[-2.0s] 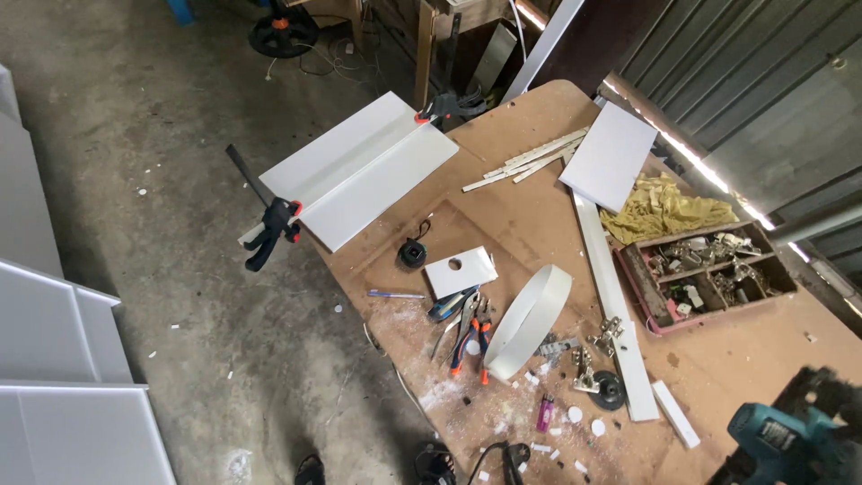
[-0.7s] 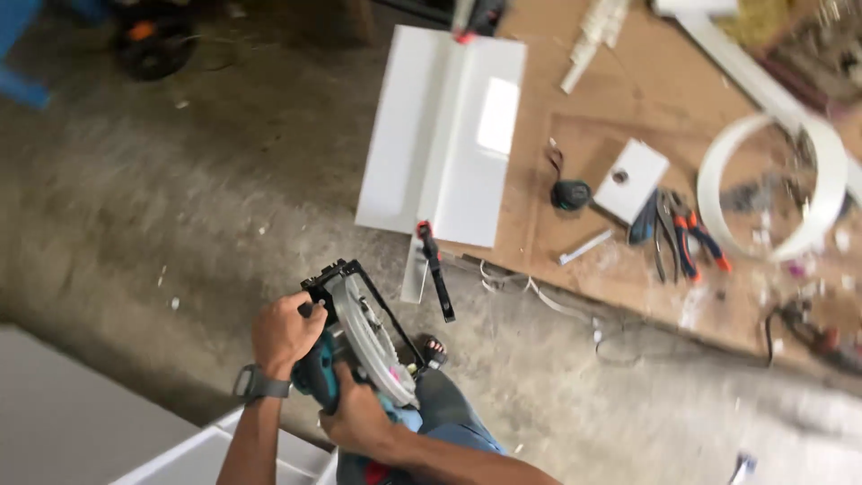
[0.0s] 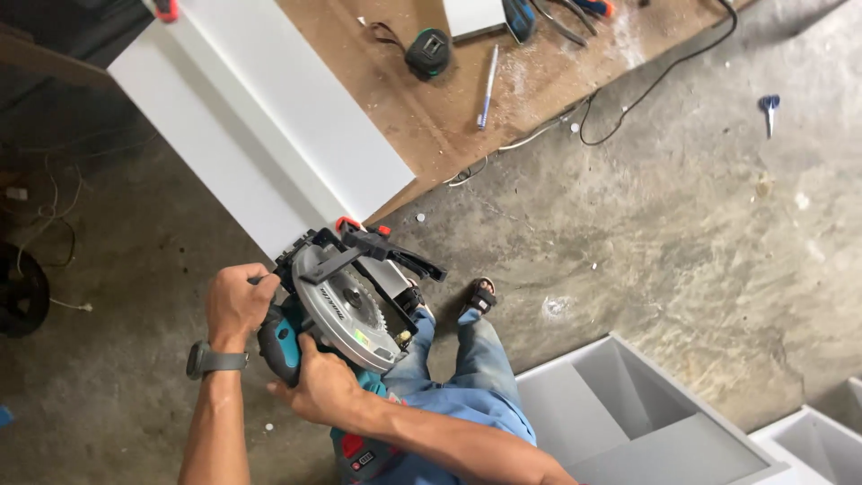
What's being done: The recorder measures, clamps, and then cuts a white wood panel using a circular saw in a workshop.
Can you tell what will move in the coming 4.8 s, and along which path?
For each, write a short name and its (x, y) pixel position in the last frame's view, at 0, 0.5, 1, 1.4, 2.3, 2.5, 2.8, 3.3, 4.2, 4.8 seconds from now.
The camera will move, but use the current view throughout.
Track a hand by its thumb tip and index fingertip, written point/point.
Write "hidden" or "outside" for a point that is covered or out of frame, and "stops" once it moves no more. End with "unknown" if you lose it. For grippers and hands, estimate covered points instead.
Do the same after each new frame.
small grey battery pack with red button: (361, 451) (351, 448) (349, 447) (349, 457) (365, 432) (366, 430) (371, 421) (367, 412) (358, 415) (352, 410)
left hand: (273, 277)/(269, 288) (269, 268)/(267, 278) (266, 265)/(263, 273) (275, 269)/(265, 284) (277, 264)/(267, 278) (280, 259)/(269, 275) (275, 258)/(266, 271) (267, 253)/(265, 265) (263, 249)/(259, 262) (259, 247)/(257, 258)
right hand: (273, 388)/(309, 333) (262, 382)/(302, 329) (258, 381)/(300, 325) (253, 375)/(295, 295) (252, 350)/(296, 284) (258, 342)/(298, 280) (268, 343)/(292, 282) (264, 340)/(283, 278) (254, 334)/(274, 274) (248, 328)/(268, 271)

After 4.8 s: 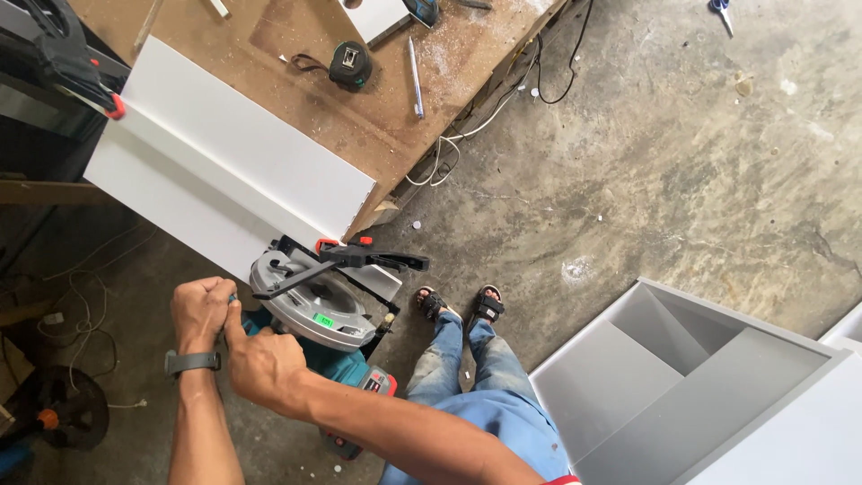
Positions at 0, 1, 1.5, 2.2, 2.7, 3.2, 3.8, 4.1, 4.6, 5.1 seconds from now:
teal cordless circular saw: (303, 310) (324, 313) (327, 326) (323, 333) (366, 243) outside outside outside outside outside
small grey battery pack with red button: (366, 400) (390, 406) (392, 429) (401, 438) hidden hidden outside outside outside outside
left hand: (229, 285)/(232, 296) (254, 288)/(252, 307) (258, 296)/(255, 310) (266, 307)/(261, 315) unknown
right hand: (239, 357)/(241, 301) (264, 361)/(267, 299) (265, 375)/(274, 309) (279, 396)/(289, 319) unknown

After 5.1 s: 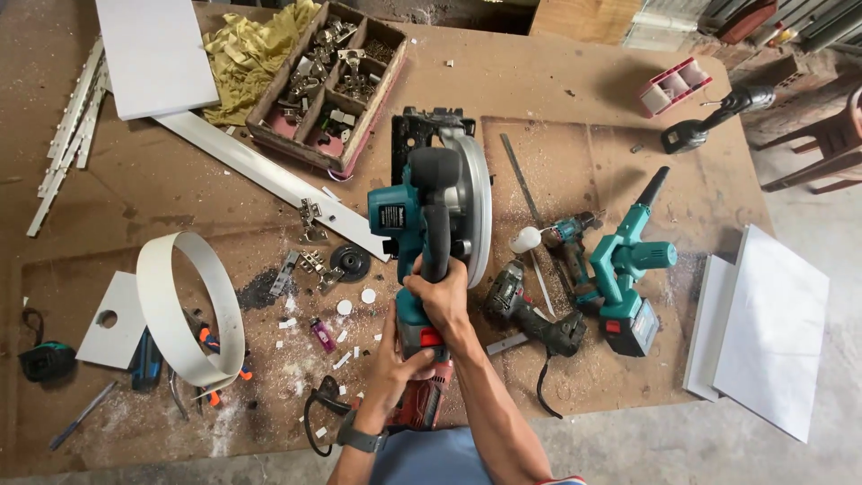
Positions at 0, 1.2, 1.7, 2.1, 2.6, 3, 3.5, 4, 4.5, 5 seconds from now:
teal cordless circular saw: (434, 205) (465, 188) (479, 172) (482, 131) (493, 139) (480, 135) (460, 127) (450, 160) stops
small grey battery pack with red button: (423, 339) (472, 301) (486, 262) (501, 256) (342, 287) (330, 331) (349, 388) (473, 376) (555, 405) (514, 353)
left hand: (431, 353)/(392, 301) (463, 307)/(435, 270) (478, 269)/(455, 231) (500, 306)/(462, 251) (353, 324)/(306, 283) (340, 363)/(289, 321) (372, 415)/(303, 394) (473, 431)/(391, 381) (553, 437)/(486, 392) (501, 383)/(459, 337)
right hand: (408, 276)/(417, 273) (453, 253)/(459, 247) (464, 225)/(466, 222) (476, 177)/(479, 178) (485, 177)/(486, 179) (471, 155)/(474, 161) (430, 125)/(439, 129) (494, 297)/(485, 278) (659, 300)/(680, 280) (624, 325)/(656, 287)

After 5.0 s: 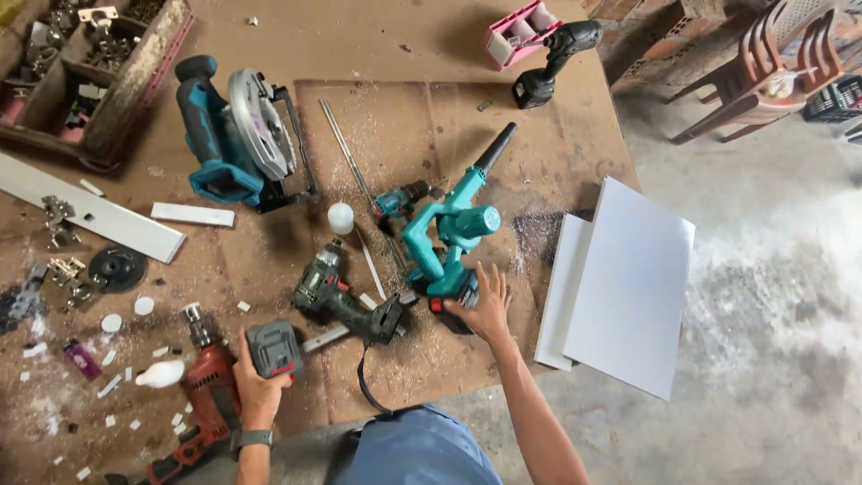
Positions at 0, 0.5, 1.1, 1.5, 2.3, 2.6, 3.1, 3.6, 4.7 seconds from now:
small grey battery pack with red button: (273, 350) (256, 350) stops
teal cordless blower: (455, 226) (463, 208) (524, 206) (528, 222) (510, 224) (509, 218) (536, 230) (492, 254) (432, 238)
large black battery pack with blue label: (455, 299) (467, 290) (469, 288) (472, 299) (460, 309) (460, 306) (433, 336) (386, 306) (207, 232)
left hand: (293, 378)/(244, 330) (399, 348)/(400, 328) (473, 316)/(448, 254) (464, 327)/(447, 251) (451, 333)/(432, 251) (465, 337)/(448, 268) (400, 357)/(420, 334) (360, 333)/(374, 296) (174, 229)/(215, 223)
right hand: (447, 307)/(485, 264) (427, 240)/(451, 213) (499, 239)/(519, 204) (493, 264)/(517, 223) (474, 265)/(491, 227) (482, 246)/(500, 218) (511, 268)/(519, 247) (474, 292)/(482, 270) (248, 294)/(301, 220)

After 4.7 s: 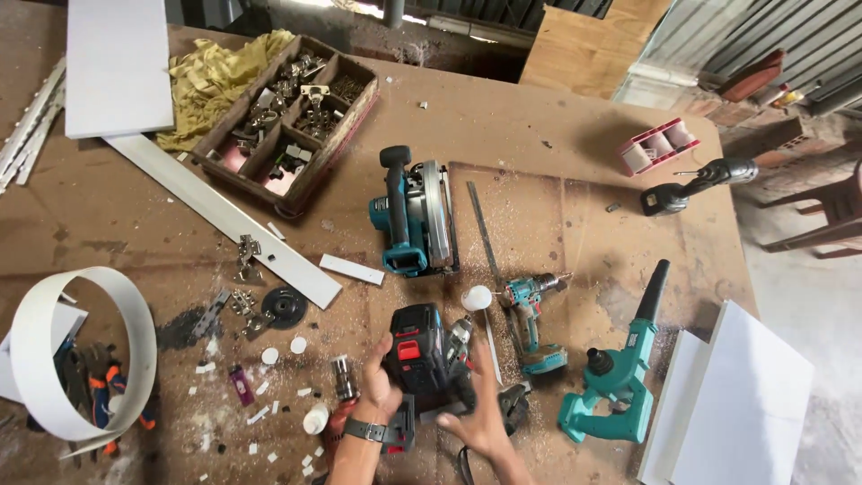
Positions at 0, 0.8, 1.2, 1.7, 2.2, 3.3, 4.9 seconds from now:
teal cordless circular saw: (415, 216) (415, 216) (407, 225) (413, 224) (409, 224) (409, 228) outside
large black battery pack with blue label: (422, 350) (389, 307) (383, 299) (386, 299) (390, 300) (396, 307) outside
left hand: (384, 336)/(407, 329) (391, 240)/(393, 239) (372, 229)/(399, 246) (379, 229)/(402, 238) (383, 237)/(402, 238) (421, 266)/(395, 251) unknown
right hand: (444, 413)/(491, 343) (392, 324)/(426, 301) (386, 314)/(422, 299) (390, 308)/(422, 297) (393, 308)/(428, 300) (393, 314)/(429, 298) outside

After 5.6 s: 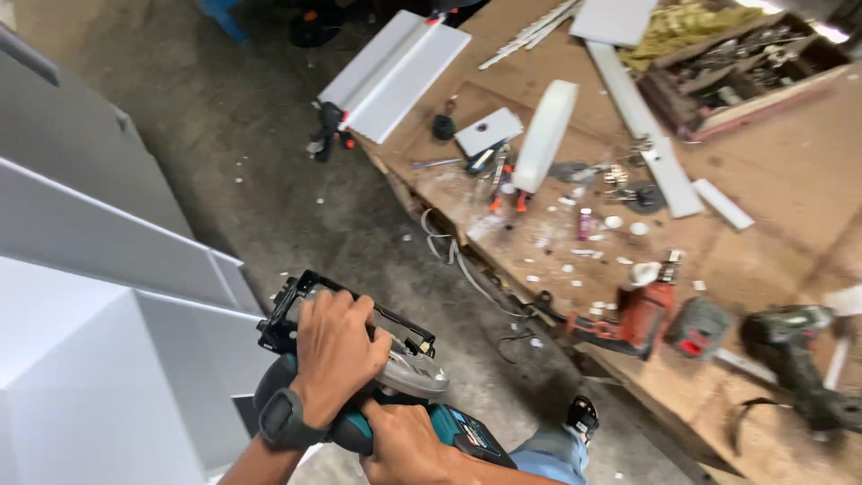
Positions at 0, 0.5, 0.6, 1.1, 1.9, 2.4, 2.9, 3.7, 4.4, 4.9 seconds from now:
teal cordless circular saw: (353, 370) (229, 299) (210, 273) (197, 113) (241, 49) (259, 60) (261, 65) (267, 65) (275, 66) (274, 61)
large black battery pack with blue label: (475, 442) (332, 351) (310, 321) (227, 172) (162, 92) (178, 83) (185, 85) (194, 91) (200, 94) (202, 90)
left hand: (379, 331)/(369, 317) (210, 248)/(193, 250) (197, 223)/(177, 226) (178, 92)/(171, 97) (257, 26)/(261, 28) (279, 27)/(280, 30) (287, 29)/(284, 33) (290, 25)/(286, 29) (293, 23)/(289, 26) (294, 19)/(291, 23)
right hand: (375, 454)/(363, 411) (231, 363)/(219, 321) (213, 323)/(200, 288) (173, 143)/(183, 121) (201, 26)/(232, 52) (219, 16)/(258, 48) (227, 14)/(268, 30) (236, 20)/(272, 29) (233, 14)/(271, 26) (235, 10)/(272, 21)

